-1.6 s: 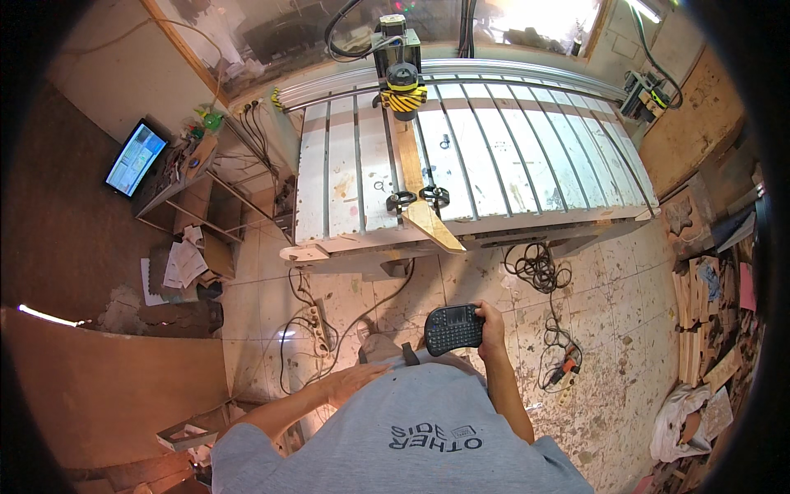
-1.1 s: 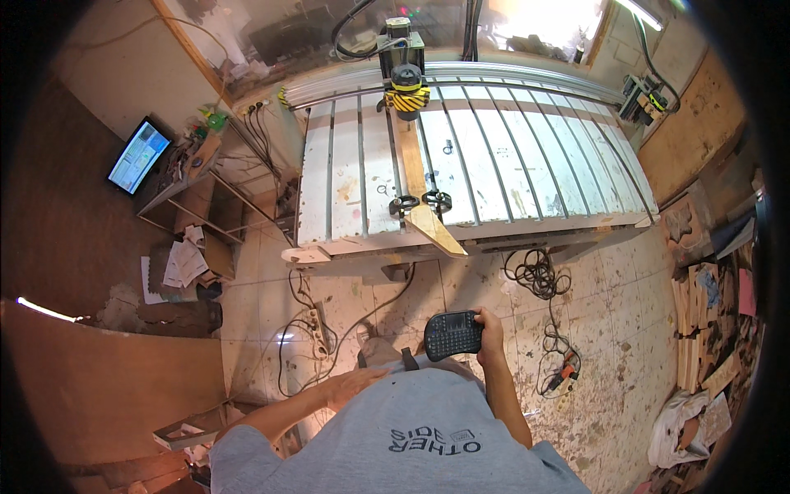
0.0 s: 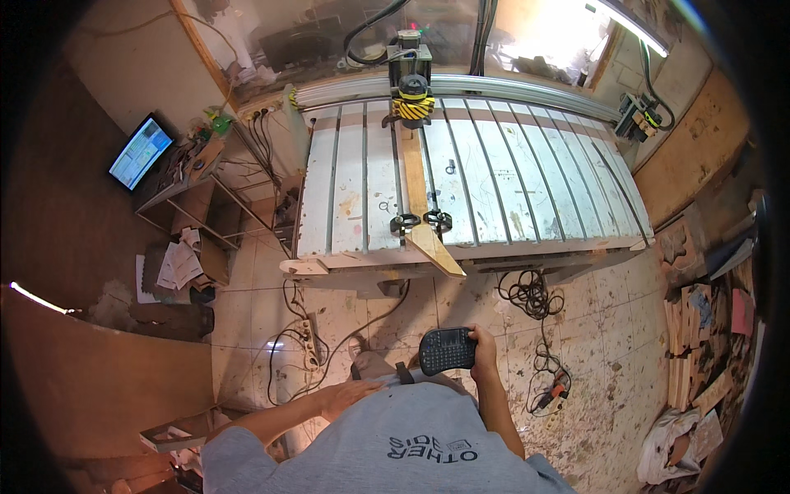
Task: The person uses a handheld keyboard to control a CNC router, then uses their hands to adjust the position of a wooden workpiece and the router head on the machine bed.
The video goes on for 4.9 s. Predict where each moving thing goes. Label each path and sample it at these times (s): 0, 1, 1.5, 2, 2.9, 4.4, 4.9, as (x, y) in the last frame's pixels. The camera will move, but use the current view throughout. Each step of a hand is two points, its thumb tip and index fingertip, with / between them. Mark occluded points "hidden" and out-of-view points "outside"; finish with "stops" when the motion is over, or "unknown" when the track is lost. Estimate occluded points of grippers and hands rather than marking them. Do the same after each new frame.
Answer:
black mini wireless keyboard: (447, 351) (448, 350) (449, 350) (449, 351) (437, 334) (448, 343) (447, 344)
right hand: (472, 334)/(460, 330) (474, 333)/(463, 331) (474, 333)/(463, 330) (473, 336)/(462, 331) (466, 334)/(456, 312) (475, 335)/(463, 323) (474, 336)/(461, 324)

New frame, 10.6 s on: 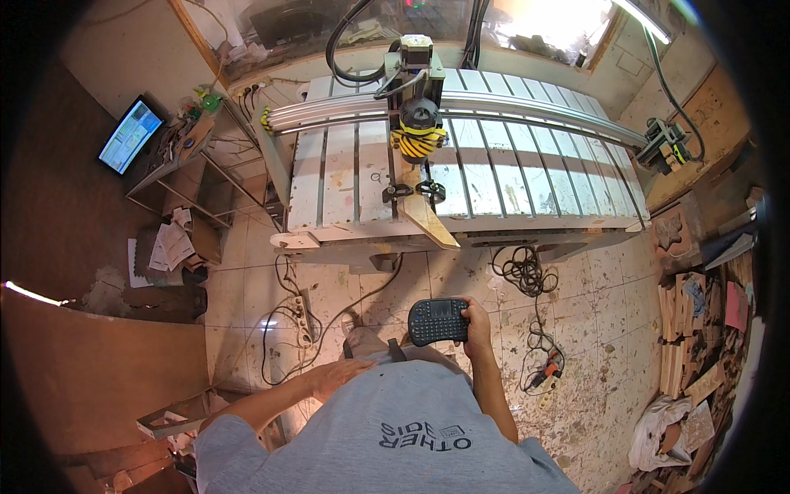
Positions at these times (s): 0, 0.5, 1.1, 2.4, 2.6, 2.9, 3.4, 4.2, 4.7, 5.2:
black mini wireless keyboard: (438, 321) (438, 320) (436, 320) (426, 302) (424, 305) (422, 308) (422, 309) (433, 316) (441, 319) (417, 316)
right hand: (466, 311)/(453, 300) (465, 310)/(451, 299) (464, 308)/(450, 298) (461, 308)/(447, 277) (460, 320)/(446, 281) (458, 322)/(444, 283) (457, 323)/(442, 286) (465, 298)/(453, 294) (473, 300)/(460, 295) (448, 304)/(438, 298)

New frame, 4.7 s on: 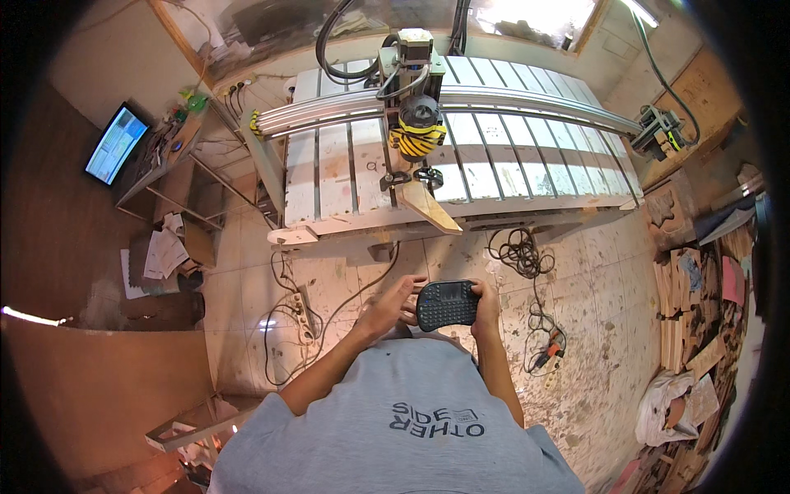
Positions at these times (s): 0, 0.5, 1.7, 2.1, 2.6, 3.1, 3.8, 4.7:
black mini wireless keyboard: (447, 305) (422, 304) (460, 261) (468, 255) (468, 249) (467, 254) (466, 257) (467, 248)
left hand: (409, 279)/(425, 279) (366, 255)/(381, 261) (339, 203)/(335, 198) stops
right hand: (477, 284)/(464, 280) (453, 290)/(442, 284) (485, 244)/(476, 242) (492, 236)/(483, 233) (490, 230)/(482, 227) (488, 236)/(479, 234) (488, 240)/(478, 237) (489, 229)/(482, 230)

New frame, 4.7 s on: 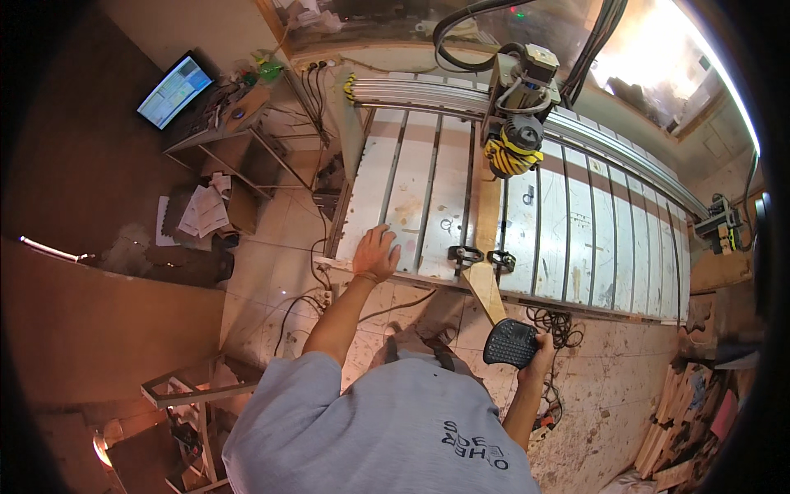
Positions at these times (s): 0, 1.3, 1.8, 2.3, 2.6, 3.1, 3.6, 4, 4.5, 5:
black mini wireless keyboard: (511, 343) (511, 344) (512, 343) (513, 343) (513, 344) (511, 349) (544, 293) (528, 215) (517, 190) (522, 190)
left hand: (398, 248)/(394, 236) (397, 247)/(393, 235) (397, 247)/(393, 235) (397, 247)/(393, 235) (398, 247)/(393, 236) (398, 248)/(393, 236) (413, 232)/(408, 229) (478, 174)/(476, 181) (504, 197)/(496, 161) (508, 209)/(505, 161)
right hand: (540, 333)/(533, 331) (538, 336)/(530, 329) (539, 336)/(530, 329) (540, 335)/(532, 328) (540, 337)/(530, 329) (540, 339)/(532, 334) (569, 274)/(559, 270) (549, 200)/(540, 199) (537, 174)/(527, 173) (543, 180)/(534, 177)

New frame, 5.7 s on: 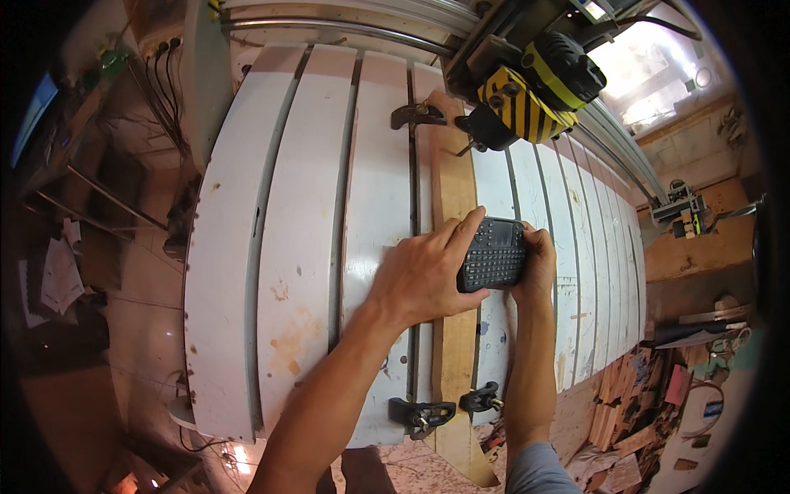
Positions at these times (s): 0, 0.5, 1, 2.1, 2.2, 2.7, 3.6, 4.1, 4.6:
black mini wireless keyboard: (492, 254) (487, 257) (484, 252) (481, 252) (480, 253) (480, 252) (479, 253) (468, 252) (467, 249)
left hand: (478, 292)/(477, 208) (476, 291)/(478, 207) (471, 284)/(467, 204) (470, 285)/(469, 205) (470, 285)/(469, 205) (470, 286)/(470, 206) (469, 286)/(467, 205) (448, 243)/(438, 200) (451, 138)/(449, 134)
right hand: (529, 232)/(510, 226) (523, 235)/(504, 229) (520, 240)/(496, 220) (510, 238)/(493, 234) (510, 238)/(493, 234) (510, 238)/(493, 234) (512, 238)/(493, 232) (517, 225)/(493, 227) (518, 218)/(496, 224)

